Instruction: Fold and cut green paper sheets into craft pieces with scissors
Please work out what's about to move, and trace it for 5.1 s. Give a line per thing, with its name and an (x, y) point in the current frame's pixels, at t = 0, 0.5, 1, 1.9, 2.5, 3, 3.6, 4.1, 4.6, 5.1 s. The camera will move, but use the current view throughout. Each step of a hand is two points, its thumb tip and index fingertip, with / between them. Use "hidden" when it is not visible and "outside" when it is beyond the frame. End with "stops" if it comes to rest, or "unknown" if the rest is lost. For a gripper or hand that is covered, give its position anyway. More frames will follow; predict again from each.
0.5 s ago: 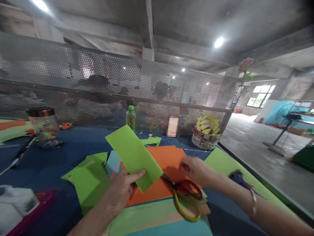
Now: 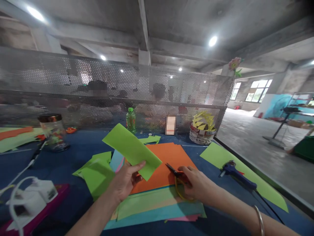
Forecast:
folded green paper sheet: (132, 151) (131, 151) (133, 152) (138, 154) (139, 154) (139, 154) (141, 156) (142, 157) (145, 160) (147, 162)
red and yellow scissors: (180, 178) (185, 189) (181, 189) (179, 195) stops
left hand: (148, 162)/(146, 157) (144, 161)/(141, 155) (143, 161)/(141, 156) (150, 165)/(151, 161) (151, 166)/(153, 163) (150, 166)/(153, 162) (152, 167)/(156, 165) (154, 170)/(157, 168) (157, 173)/(162, 171) (158, 175)/(163, 173)
right hand: (188, 186)/(178, 172) (183, 179)/(171, 183) (179, 182)/(169, 192) (178, 187)/(165, 193) (178, 191)/(167, 201) (177, 192)/(166, 199) (178, 199)/(168, 182) (178, 190)/(166, 180) (179, 190)/(163, 176) (177, 190)/(166, 171)

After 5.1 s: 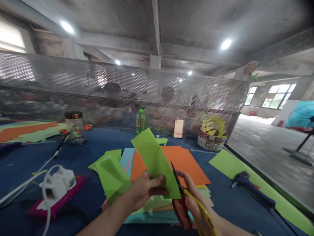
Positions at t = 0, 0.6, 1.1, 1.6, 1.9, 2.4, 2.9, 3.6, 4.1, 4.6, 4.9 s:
folded green paper sheet: (156, 163) (155, 163) (158, 167) (155, 166) (154, 164) (154, 166) (157, 169) (157, 170) (158, 170) (160, 171) (160, 171)
red and yellow scissors: (188, 200) (187, 199) (186, 199) (182, 199) (181, 200) (182, 200) (181, 197) (182, 195) (182, 194) (184, 196) (184, 196)
left hand: (166, 176)/(171, 175) (167, 179)/(170, 176) (155, 163)/(155, 162) (154, 160)/(155, 158) (154, 161)/(153, 158) (154, 162)/(154, 160) (157, 163)/(157, 162) (156, 163)/(158, 161) (157, 163)/(159, 161) (158, 164)/(160, 164) (159, 164)/(161, 163)
right hand: (186, 193)/(174, 173) (178, 197)/(167, 182) (175, 202)/(168, 182) (175, 193)/(178, 203) (173, 205)/(172, 209) (181, 198)/(179, 219) (180, 196)/(178, 218) (179, 197)/(177, 211) (181, 198)/(178, 209) (180, 196)/(178, 209) (181, 195)/(180, 212)

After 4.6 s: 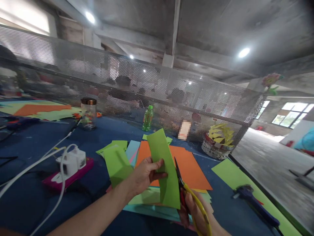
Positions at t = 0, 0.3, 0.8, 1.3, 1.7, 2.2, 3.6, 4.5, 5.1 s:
folded green paper sheet: (166, 167) (166, 168) (167, 170) (169, 173) (169, 174) (169, 175) (171, 181) (172, 185) (171, 189)
left hand: (165, 161)/(167, 161) (165, 161)/(168, 160) (167, 163)/(168, 163) (168, 165)/(171, 165) (169, 166)/(171, 166) (169, 166)/(172, 166) (174, 172)/(177, 174) (176, 177)/(179, 175) (166, 160)/(169, 160)
right hand: (186, 194)/(180, 207) (185, 194)/(182, 210) (185, 194)/(182, 210) (187, 192)/(183, 207) (187, 191)/(184, 210) (186, 191)/(182, 205) (189, 187)/(184, 208) stops

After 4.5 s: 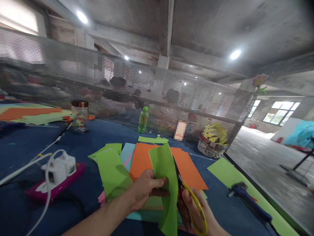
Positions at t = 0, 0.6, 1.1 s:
left hand: (171, 179)/(175, 177) (161, 162)/(164, 161) (163, 164)/(165, 164)
right hand: (181, 189)/(177, 204) (182, 190)/(180, 212) (184, 191)/(174, 194)

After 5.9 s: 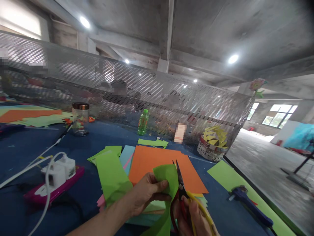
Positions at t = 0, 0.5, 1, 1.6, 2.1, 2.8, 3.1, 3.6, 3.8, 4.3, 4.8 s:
folded green paper sheet: (168, 205) (168, 203) (171, 200) (164, 189) (170, 189) (179, 190) (179, 190) (178, 210) stops
red and yellow scissors: hidden hidden (202, 185) (195, 181) stops
green paper strip: (112, 174) (112, 174) (112, 174) (112, 174) (112, 174) (116, 180) (114, 170) (171, 184) (177, 187) (182, 184) (197, 166)
left hand: (171, 183)/(175, 182) (171, 183)/(175, 183) (166, 172)/(168, 173) (156, 164)/(154, 164) (161, 170)/(163, 169) (118, 209)/(125, 182) (119, 179)/(120, 185) (154, 210)/(170, 195) (162, 219)/(178, 202) (158, 220)/(177, 205) (172, 176)/(164, 181)

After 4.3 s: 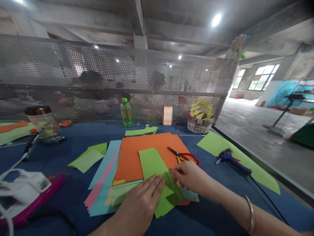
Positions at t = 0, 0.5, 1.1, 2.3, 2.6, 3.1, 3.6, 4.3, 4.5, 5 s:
red and yellow scissors: (184, 157) (183, 157) (181, 157) (177, 172) stops
green paper strip: (154, 168) (165, 147) (132, 149) (125, 154) (125, 153) (124, 154) stops
left hand: (149, 201)/(166, 182) (154, 160)/(149, 166) (148, 157)/(151, 152) (144, 156)/(150, 152) stops
right hand: (171, 170)/(178, 183) (174, 154)/(176, 161) (189, 158)/(184, 157) (174, 178)/(168, 175) (174, 178)/(169, 176) (172, 181)/(170, 179) (174, 179)/(169, 179) (170, 179)/(168, 181) (170, 179)/(167, 180) (168, 179)/(168, 180)

